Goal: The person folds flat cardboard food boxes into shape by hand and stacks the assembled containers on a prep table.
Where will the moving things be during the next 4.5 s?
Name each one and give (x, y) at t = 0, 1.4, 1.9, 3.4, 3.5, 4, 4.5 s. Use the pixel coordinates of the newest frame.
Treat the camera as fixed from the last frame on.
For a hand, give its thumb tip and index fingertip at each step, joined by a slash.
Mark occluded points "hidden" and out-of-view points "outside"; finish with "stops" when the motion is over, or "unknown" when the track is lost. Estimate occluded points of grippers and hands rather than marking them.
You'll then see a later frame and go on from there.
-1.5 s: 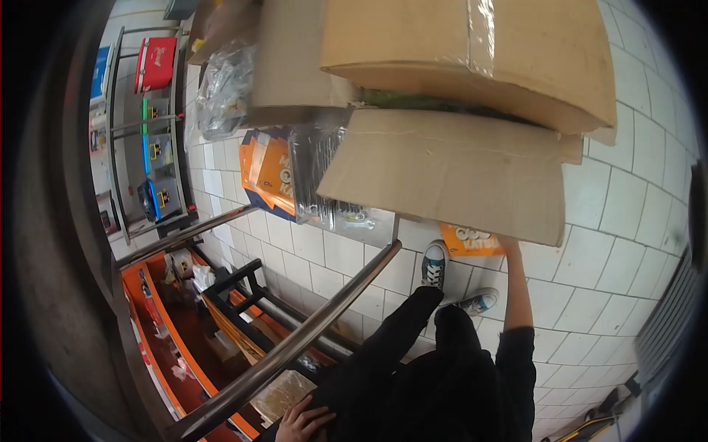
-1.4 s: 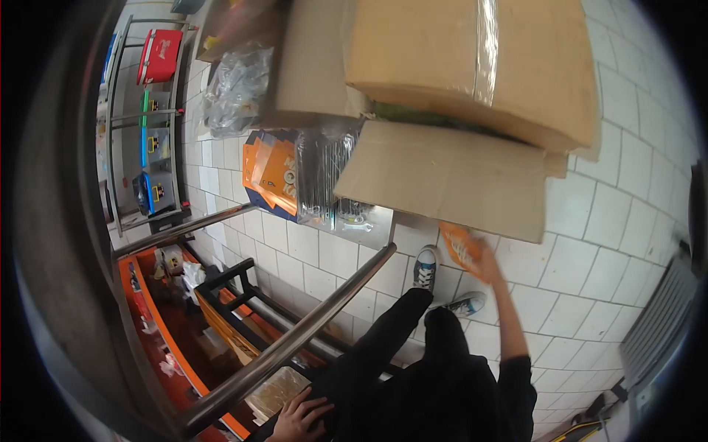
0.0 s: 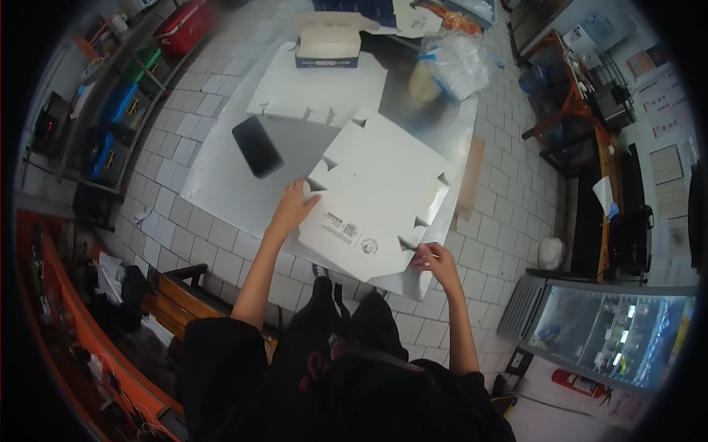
blue and orange cardboard food box with white inside: (374, 197) (372, 194) (371, 202) (361, 204) (360, 207) (359, 206) (365, 196)
left hand: (314, 196)/(304, 175) (330, 268)/(328, 264) (337, 270)/(329, 269) (340, 292)/(339, 290) (324, 289)/(322, 288) (297, 285)/(292, 281) (318, 212)/(313, 201)
right hand: (426, 245)/(426, 246) (353, 256)/(354, 242) (350, 256)/(352, 240) (350, 253)/(349, 236) (350, 253)/(350, 237) (350, 278)/(351, 241) (391, 188)/(388, 183)

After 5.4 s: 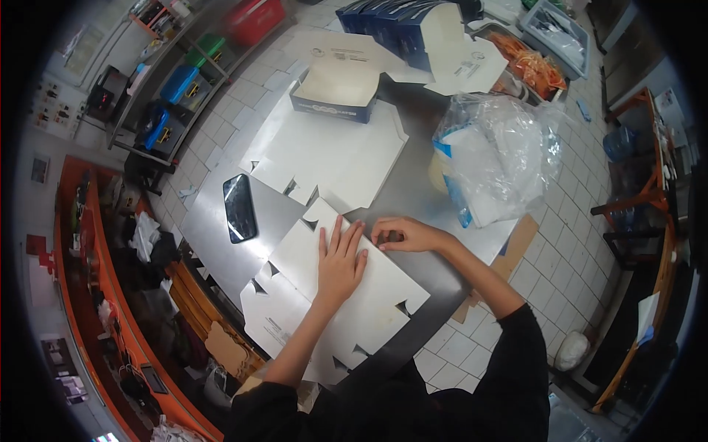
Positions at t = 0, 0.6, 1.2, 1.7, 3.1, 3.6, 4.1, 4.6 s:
blue and orange cardboard food box with white inside: (332, 296) (320, 294) (321, 296) (318, 291) (313, 302) (318, 302) (330, 297) (325, 305)
left hand: (364, 250)/(360, 226) (364, 250)/(359, 224) (365, 252)/(360, 228) (367, 250)/(365, 227) (240, 330)/(244, 323) (276, 341)/(262, 332) (277, 269)/(267, 244) (273, 260)/(269, 252)
right hand: (383, 249)/(379, 243) (379, 249)/(379, 246) (386, 252)/(382, 248) (381, 245)/(379, 242) (378, 285)/(382, 269) (375, 281)/(383, 259) (406, 321)/(426, 315) (359, 349)/(382, 348)

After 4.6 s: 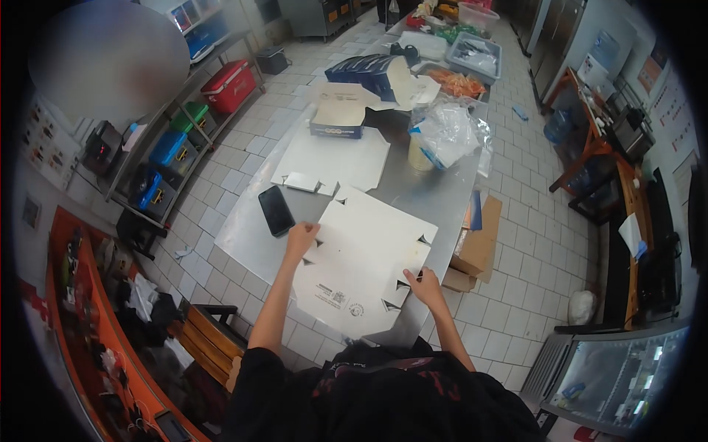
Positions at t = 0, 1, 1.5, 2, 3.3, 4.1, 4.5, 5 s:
blue and orange cardboard food box with white inside: (363, 260) (358, 257) (356, 252) (344, 239) (358, 254) (349, 245) (364, 253) (363, 232)
left hand: (320, 225)/(312, 227) (327, 226)/(329, 221) (328, 225)/(330, 216) (341, 223)/(341, 218) (311, 225)/(319, 223) (322, 264)/(320, 256) (333, 284)/(329, 272) (309, 232)/(319, 229)
right hand: (401, 272)/(416, 276) (402, 267)/(411, 260) (420, 261)/(423, 254) (334, 256)/(354, 239) (389, 294)/(399, 284) (348, 306)/(364, 301) (378, 284)/(397, 279) (439, 296)/(419, 271)

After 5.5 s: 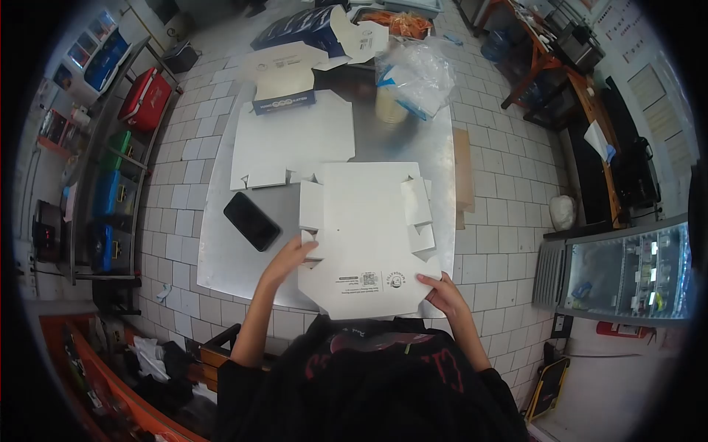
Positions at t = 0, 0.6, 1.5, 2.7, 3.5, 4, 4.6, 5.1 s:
blue and orange cardboard food box with white inside: (365, 238) (370, 237) (373, 232) (374, 232) (380, 239) (375, 285) (375, 263) (373, 247)
left hand: (314, 245)/(318, 240) (313, 261)/(331, 261) (308, 181)/(296, 182) (348, 170)/(341, 163) (357, 202)/(360, 189) (346, 318)/(356, 303) (345, 233)/(366, 211) (346, 207)/(367, 187)
right hand: (418, 278)/(413, 267) (417, 280)/(413, 272) (454, 190)/(448, 197) (397, 185)/(400, 160) (409, 195)/(399, 179) (400, 317)/(390, 298) (412, 231)/(400, 212) (399, 213)/(391, 191)

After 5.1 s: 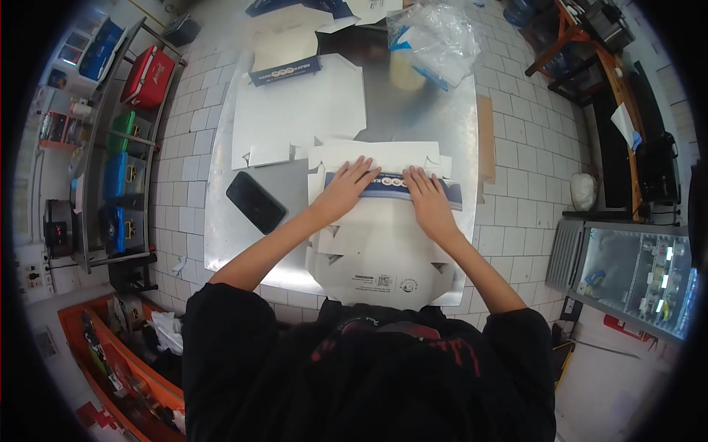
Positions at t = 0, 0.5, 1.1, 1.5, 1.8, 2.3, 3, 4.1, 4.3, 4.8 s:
blue and orange cardboard food box with white inside: (385, 232) (356, 210) (392, 237) (380, 237) (376, 237) (364, 246) (199, 369) (113, 276) (109, 261) (95, 221)
left hand: (356, 188)/(379, 166) (293, 202)/(294, 191) (334, 249)/(334, 253) (339, 255)/(337, 256) (341, 259)/(345, 254) (319, 269)/(294, 250) (185, 364)/(185, 328) (126, 302)/(129, 296) (115, 282)/(119, 275) (96, 239)/(98, 234)
right hand: (414, 196)/(406, 172) (459, 249)/(461, 255) (453, 244)/(461, 218) (395, 253)/(397, 224) (387, 258)/(386, 231) (437, 212)/(445, 193) (142, 390)/(124, 375) (80, 259)/(76, 256) (80, 235)/(73, 232) (106, 274)/(98, 262)

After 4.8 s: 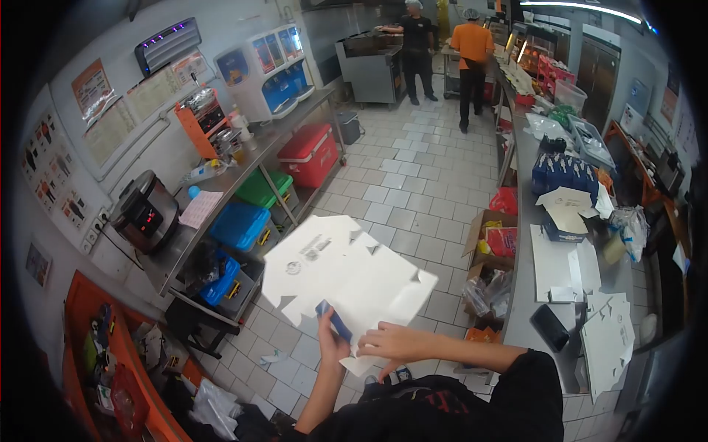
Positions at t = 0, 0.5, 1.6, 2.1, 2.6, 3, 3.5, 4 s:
blue and orange cardboard food box with white inside: (348, 285) (343, 268) (455, 292) (466, 294) (447, 308) (462, 304) (437, 305) (430, 308)
left hand: (330, 309)/(329, 303) (341, 303)/(334, 300) (436, 330)/(429, 285) (448, 330)/(439, 284) (396, 317)/(399, 286) (422, 316)/(410, 288) (430, 291)/(434, 288) (426, 292)/(433, 286)
right hand: (378, 374)/(364, 350) (400, 331)/(402, 327) (454, 314)/(458, 316) (465, 313)/(462, 307) (477, 330)/(475, 323) (476, 307)/(492, 303) (448, 339)/(450, 307) (456, 335)/(455, 313)

